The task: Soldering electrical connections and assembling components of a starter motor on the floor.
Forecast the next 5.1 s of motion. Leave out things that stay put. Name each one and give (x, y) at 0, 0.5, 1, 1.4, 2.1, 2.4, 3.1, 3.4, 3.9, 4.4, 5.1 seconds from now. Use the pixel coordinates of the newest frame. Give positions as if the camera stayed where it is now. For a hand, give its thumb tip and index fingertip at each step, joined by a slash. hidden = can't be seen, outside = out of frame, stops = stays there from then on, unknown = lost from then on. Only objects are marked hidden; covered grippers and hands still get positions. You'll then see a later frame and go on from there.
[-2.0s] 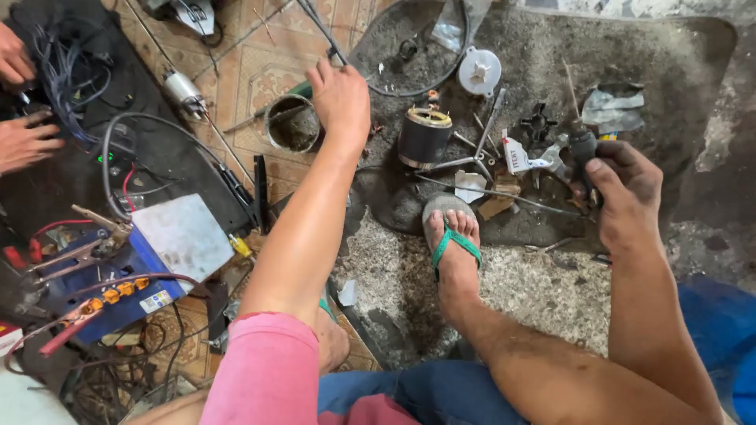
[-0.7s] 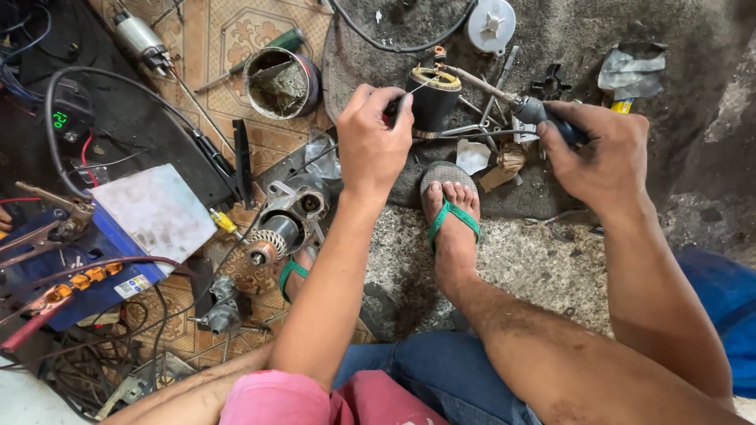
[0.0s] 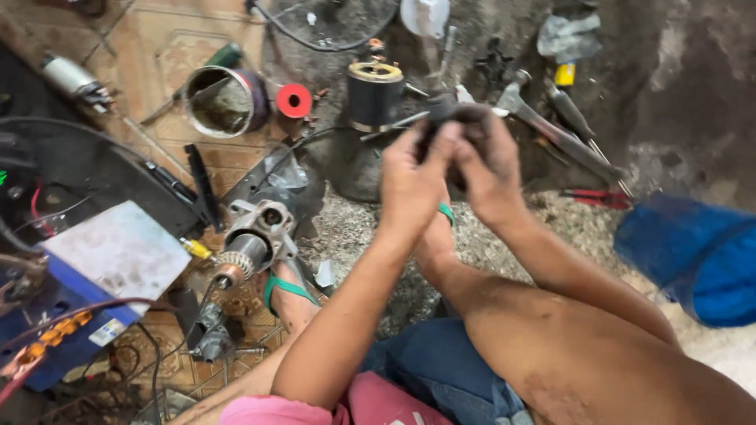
soldering iron: (442, 109) (426, 125) (445, 134) (449, 145) (449, 149) (451, 150) (452, 146) (447, 144) (447, 144) (442, 145) (453, 156)
red utility knife: (594, 197) (594, 197) (594, 197) (590, 215) (595, 87) (612, 88) (606, 94) (616, 89) (622, 93) (634, 92) (605, 93)
left hand: (451, 126)/(453, 116) (432, 146)/(435, 154) (445, 159)/(449, 181) (448, 168)/(455, 166) (449, 170)/(454, 177) (451, 173)/(455, 168) (449, 174)/(445, 146) (442, 175)/(432, 140) (439, 175)/(428, 139) (434, 175)/(424, 139) (452, 180)/(445, 160)
right hand: (457, 138)/(453, 111) (563, 174)/(570, 173) (603, 221)/(607, 199) (582, 222)/(590, 218) (565, 100)/(577, 88) (583, 94)/(591, 88) (576, 103)/(587, 96) (589, 99)/(601, 96) (593, 102)/(605, 98) (600, 100)/(614, 97) (579, 103)/(587, 96)

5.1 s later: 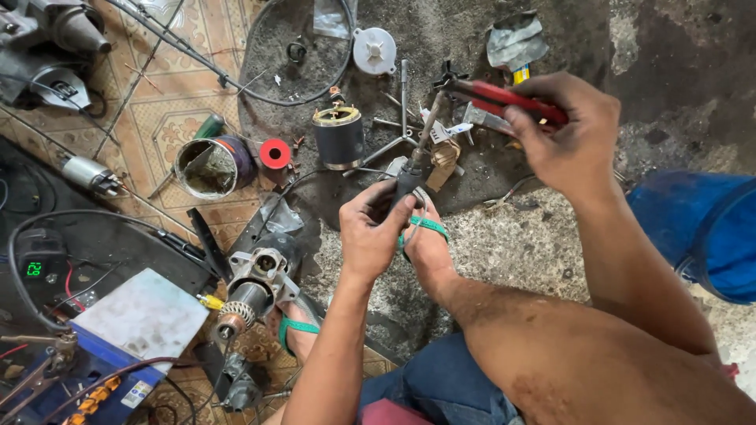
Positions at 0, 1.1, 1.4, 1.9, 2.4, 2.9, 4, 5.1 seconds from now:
soldering iron: (410, 177) (414, 181) (411, 182) (406, 186) (404, 186) (405, 181) (399, 192) (404, 168)
red utility knife: (506, 100) (517, 85) (500, 101) (493, 94) (496, 92) (521, 72) (494, 93) (554, 70)
left hand: (412, 199)/(406, 182) (395, 200)/(412, 221) (390, 200)/(429, 205) (385, 203)/(421, 215) (385, 205)/(419, 214) (384, 198)/(422, 205) (382, 208)/(406, 228) (394, 187)/(406, 191)
right hand: (513, 107)/(519, 99) (517, 91)/(522, 86) (495, 112)/(496, 93) (490, 101)/(492, 89) (494, 102)/(497, 92) (517, 72)/(523, 70) (491, 107)/(487, 93) (552, 78)/(560, 67)

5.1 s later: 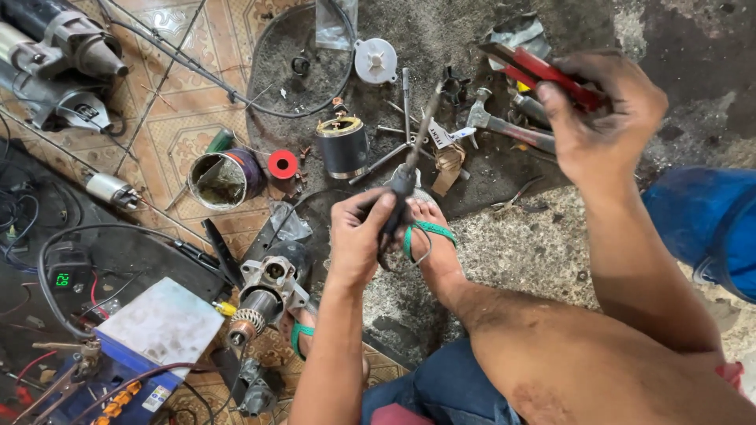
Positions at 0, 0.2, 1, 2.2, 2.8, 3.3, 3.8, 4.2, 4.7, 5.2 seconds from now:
soldering iron: (404, 177) (399, 170) (381, 174) (482, 101) (486, 103) (486, 109) (466, 114) (442, 138) (454, 128) (463, 130)
red spool of solder wire: (282, 165) (282, 165) (282, 165) (282, 165) (282, 165) (282, 165) (282, 165) (282, 165) (282, 165) (303, 201)
red utility knife: (546, 77) (539, 97) (590, 83) (554, 103) stops
black cylindrical motor housing: (343, 146) (343, 146) (343, 146) (346, 145) (339, 162) (358, 233) (348, 238) stops
left hand: (394, 196)/(407, 200) (399, 198)/(391, 179) (387, 204)/(379, 184) (381, 163)/(310, 132) (372, 176)/(304, 158) (379, 242)/(326, 228) (372, 240)/(316, 232) (369, 233)/(309, 230) unknown
right hand: (547, 84)/(555, 72) (536, 100)/(547, 87) (600, 87)/(605, 81) (489, 129)/(486, 114) (496, 139)/(493, 120) (495, 139)/(490, 120) (482, 142)/(482, 133) (455, 153)/(459, 137) (472, 147)/(473, 132) (478, 141)/(478, 125)

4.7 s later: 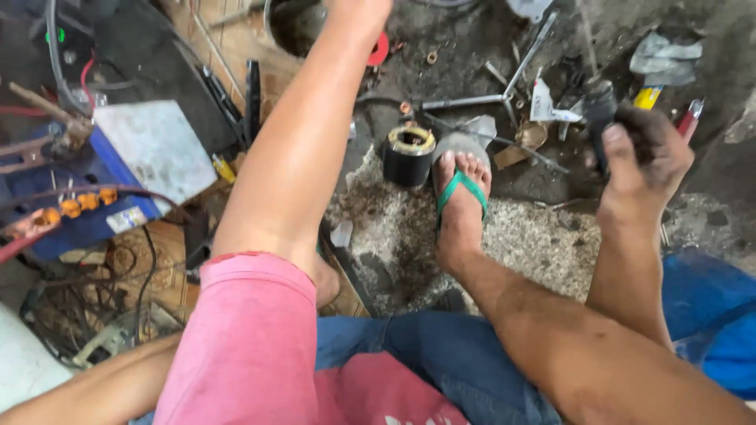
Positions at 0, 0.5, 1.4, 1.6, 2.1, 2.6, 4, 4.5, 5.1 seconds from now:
soldering iron: (599, 97) (600, 105) (504, 142) (504, 140) (496, 138) (495, 139) (497, 140) stops
red spool of solder wire: (377, 48) (375, 99) (371, 177) (371, 176) (372, 171) (374, 170) (368, 169) stops
right hand: (610, 125)/(610, 113) (614, 124)/(616, 108) (521, 155)/(525, 136) (523, 151)/(525, 133) (516, 148)/(517, 129) (515, 148)/(519, 130) (517, 145)/(520, 136) stops

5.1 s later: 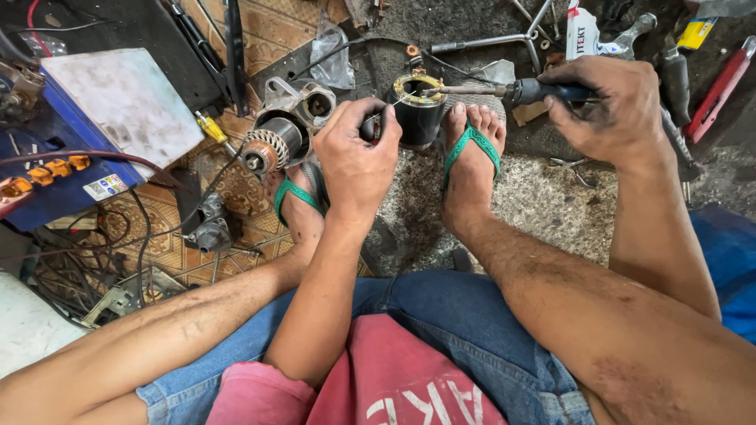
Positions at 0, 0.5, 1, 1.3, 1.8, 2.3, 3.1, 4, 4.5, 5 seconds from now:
soldering iron: (524, 91) (519, 94) (519, 92) (522, 91) (542, 77) (544, 81) (516, 59) (507, 61) (504, 61) (501, 43)
red spool of solder wire: (370, 129) (371, 127) (371, 129) (372, 129) (366, 121) (379, 126) outside (381, 29) hidden hidden
left hand: (388, 108)/(386, 108) (388, 108)/(386, 109) (388, 110)/(386, 109) (389, 110)/(385, 109) (381, 105)/(379, 102) (400, 131)/(382, 112) (374, 20)/(370, 6) (394, 39)/(391, 41) (398, 45)/(379, 55) (399, 48)/(377, 55)
right hand: (547, 96)/(550, 88) (542, 100)/(544, 89) (543, 99)/(543, 85) (544, 99)/(545, 85) (566, 89)/(570, 74) (562, 94)/(566, 76) (538, 67)/(541, 49) (529, 65)/(530, 54) (526, 67)/(530, 51) (523, 52)/(525, 29)

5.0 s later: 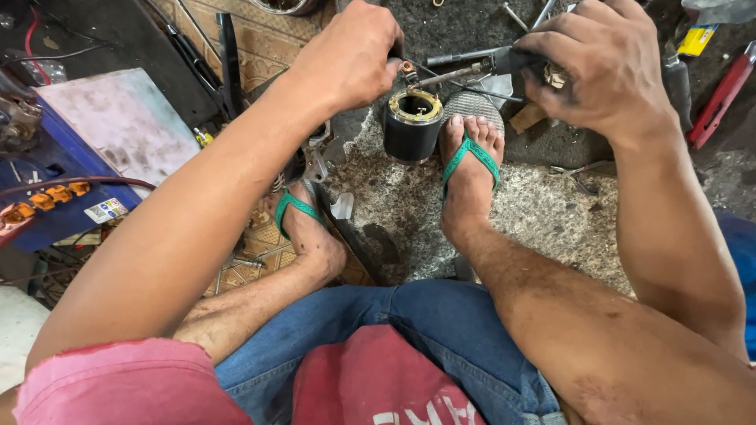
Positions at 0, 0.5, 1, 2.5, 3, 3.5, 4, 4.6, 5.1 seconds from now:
soldering iron: (503, 60) (503, 60) (497, 56) (517, 55) (546, 73) (550, 73) (553, 76) (553, 77) (545, 77)
red spool of solder wire: hidden hidden hidden (336, 126) (341, 138) (344, 146) (344, 146) (344, 146) hidden
left hand: (400, 66)/(379, 74) (395, 66)/(378, 74) (385, 52)/(374, 49) (352, 125)/(339, 130) (425, 183)/(382, 148) (445, 140)/(387, 120) (444, 137)/(384, 116) (453, 131)/(386, 115) (429, 144)/(371, 118)
right hand: (526, 68)/(527, 46) (527, 62)/(528, 45) (518, 58)/(520, 41) (539, 62)/(544, 43) (564, 83)/(573, 61) (568, 85)/(578, 66) (569, 88)/(579, 68) (569, 88)/(579, 70) (562, 90)/(575, 68)

